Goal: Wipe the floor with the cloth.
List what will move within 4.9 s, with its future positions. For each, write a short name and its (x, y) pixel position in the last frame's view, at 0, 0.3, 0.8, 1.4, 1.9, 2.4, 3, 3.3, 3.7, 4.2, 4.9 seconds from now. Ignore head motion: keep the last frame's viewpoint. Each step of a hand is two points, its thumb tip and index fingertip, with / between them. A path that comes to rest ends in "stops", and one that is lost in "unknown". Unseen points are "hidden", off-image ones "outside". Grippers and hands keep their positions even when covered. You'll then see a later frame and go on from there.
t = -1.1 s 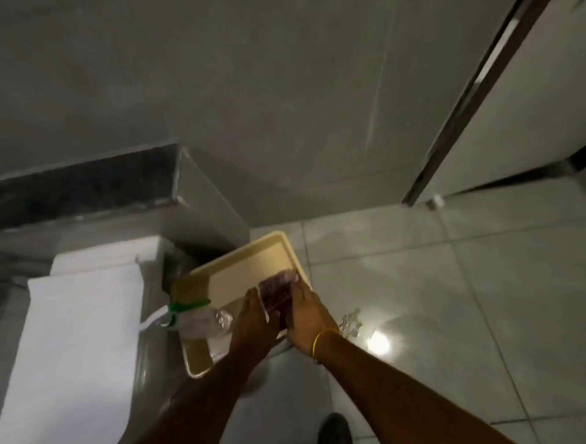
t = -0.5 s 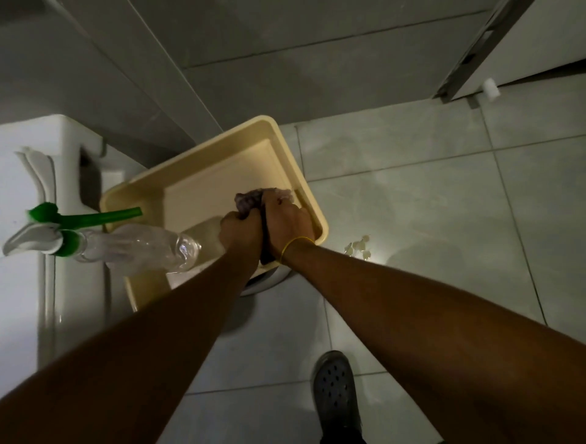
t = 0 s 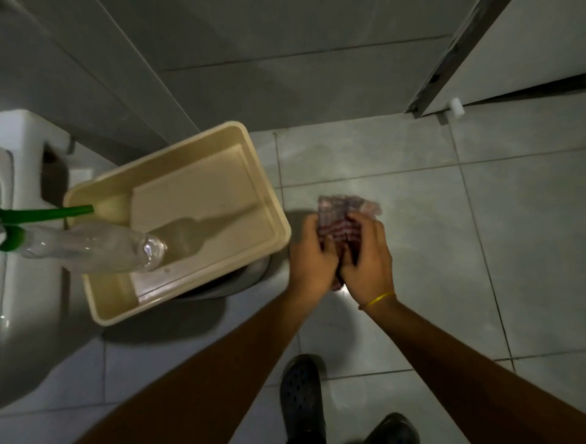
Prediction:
red checkered cloth: (342, 231) (331, 291) (317, 279) (356, 267) (353, 322) (319, 259) (360, 246) (324, 297) (369, 266) (345, 334) (333, 262)
left hand: (327, 245)/(330, 228) (327, 288)/(327, 286) (303, 308)/(293, 288) (308, 310)/(295, 288) (309, 309)/(294, 288) (308, 305)/(294, 287) (311, 304)/(292, 287) (307, 302)/(290, 286) (305, 299)/(290, 286) (310, 294)/(295, 284) (331, 259)/(329, 269)
right hand: (348, 254)/(352, 221) (327, 284)/(326, 282) (299, 287)/(308, 262) (335, 268)/(351, 246) (335, 331)/(346, 303) (304, 272)/(312, 248) (337, 246)/(359, 231) (310, 309)/(313, 283) (350, 267)/(374, 252) (330, 351)/(329, 321) (335, 262)/(339, 260)

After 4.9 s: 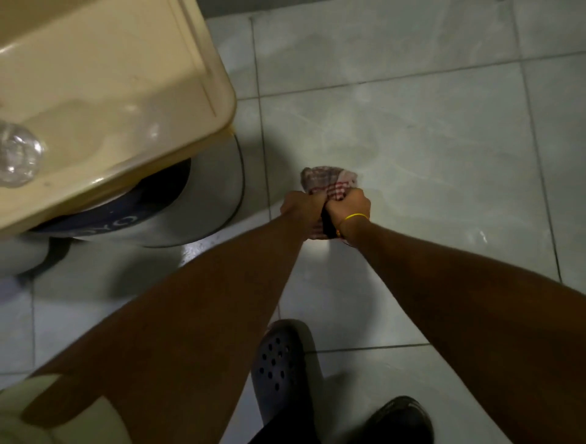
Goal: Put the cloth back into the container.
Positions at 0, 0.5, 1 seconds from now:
red checkered cloth: (327, 199) (364, 19) (116, 39)
left hand: (323, 193)/(320, 208) outside (89, 17)/(106, 8)
right hand: (329, 199)/(335, 198) (380, 4)/outside (134, 72)/(119, 0)

